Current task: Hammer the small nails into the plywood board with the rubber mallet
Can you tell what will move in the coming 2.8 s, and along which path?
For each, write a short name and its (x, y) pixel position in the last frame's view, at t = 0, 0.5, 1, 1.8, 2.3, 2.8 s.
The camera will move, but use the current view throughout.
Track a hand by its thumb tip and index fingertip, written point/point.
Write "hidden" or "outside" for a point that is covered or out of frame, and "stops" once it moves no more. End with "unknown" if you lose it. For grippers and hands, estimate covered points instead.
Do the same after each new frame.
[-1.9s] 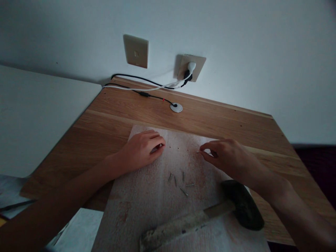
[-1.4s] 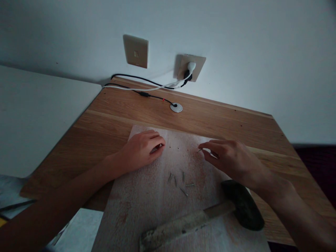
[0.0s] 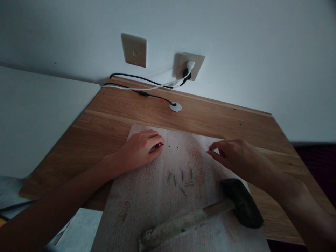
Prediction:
small metal nail: (205, 150) (205, 151) (206, 151) (205, 178) stops
right hand: (210, 149)/(209, 156) (211, 150)/(210, 155) (214, 152)/(208, 153) (212, 166)/(205, 170) (221, 151)/(222, 157) (220, 150)/(221, 157)

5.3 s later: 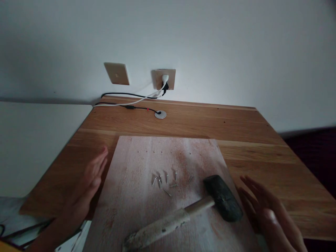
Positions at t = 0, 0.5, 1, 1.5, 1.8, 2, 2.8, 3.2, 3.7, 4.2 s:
plywood board: (169, 193) (171, 190) (159, 187) (134, 183) (122, 182) (114, 180) (98, 176) (99, 177) (99, 177) (107, 178)
left hand: (100, 173)/(106, 152) (56, 179)/(102, 160) (37, 173)/(92, 156) outside/(63, 153) outside/(50, 150) outside/(43, 148) (11, 151)/(22, 150) (25, 156)/(29, 156) (29, 160)/(30, 160) (41, 162)/(40, 163)
right hand: (260, 205)/(248, 181) (282, 205)/(243, 171) (263, 202)/(234, 173) (218, 194)/(199, 168) (195, 191)/(185, 167) (180, 190)/(177, 165) (158, 183)/(162, 174) (167, 194)/(168, 192) (169, 199)/(171, 180) (182, 201)/(181, 184)

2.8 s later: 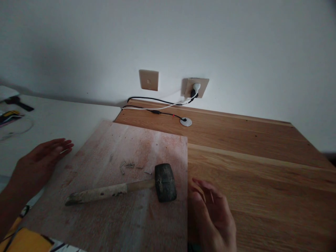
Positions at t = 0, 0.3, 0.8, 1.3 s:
plywood board: (129, 176) (129, 178) (129, 178) (136, 180)
left hand: (62, 144)/(66, 143) (71, 150)/(71, 149) (74, 153)/(71, 153) (84, 157)/(79, 157)
right hand: (195, 194)/(198, 185) (211, 209)/(209, 207) (208, 214)/(208, 193) (225, 220)/(220, 199)

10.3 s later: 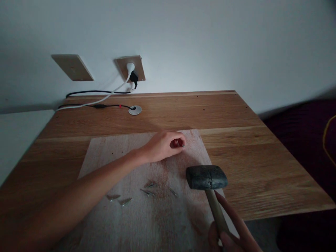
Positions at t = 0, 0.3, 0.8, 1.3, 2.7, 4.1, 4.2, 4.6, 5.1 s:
left hand: (181, 149)/(183, 148) (180, 149)/(186, 144) (179, 149)/(188, 140) (179, 148)/(189, 139) (180, 149)/(189, 140) (180, 148)/(188, 138) (180, 148)/(189, 134) (179, 147)/(190, 129) (180, 147)/(190, 128)

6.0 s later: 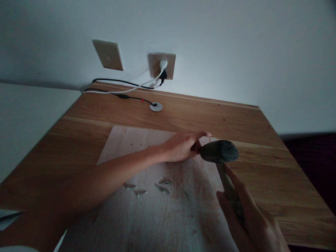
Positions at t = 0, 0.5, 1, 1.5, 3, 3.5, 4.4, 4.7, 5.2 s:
black rubber mallet with wooden handle: (224, 174) (228, 175) (231, 182) (230, 185) (232, 159) (233, 159) (233, 160) (231, 162) (233, 163)
small metal nail: (198, 150) (199, 151) (200, 151) (200, 151) (207, 142) stops
left hand: (196, 151)/(212, 138) (198, 152)/(212, 139) (198, 152)/(212, 139) (195, 151)/(210, 141) (198, 152)/(206, 152) stops
right hand: (226, 191)/(224, 165) (229, 195)/(227, 167) (234, 203)/(233, 173) (229, 199)/(231, 176) (226, 164)/(230, 146) (228, 166)/(231, 147) (226, 167)/(230, 147) (225, 169)/(228, 148) (227, 168)/(231, 150)

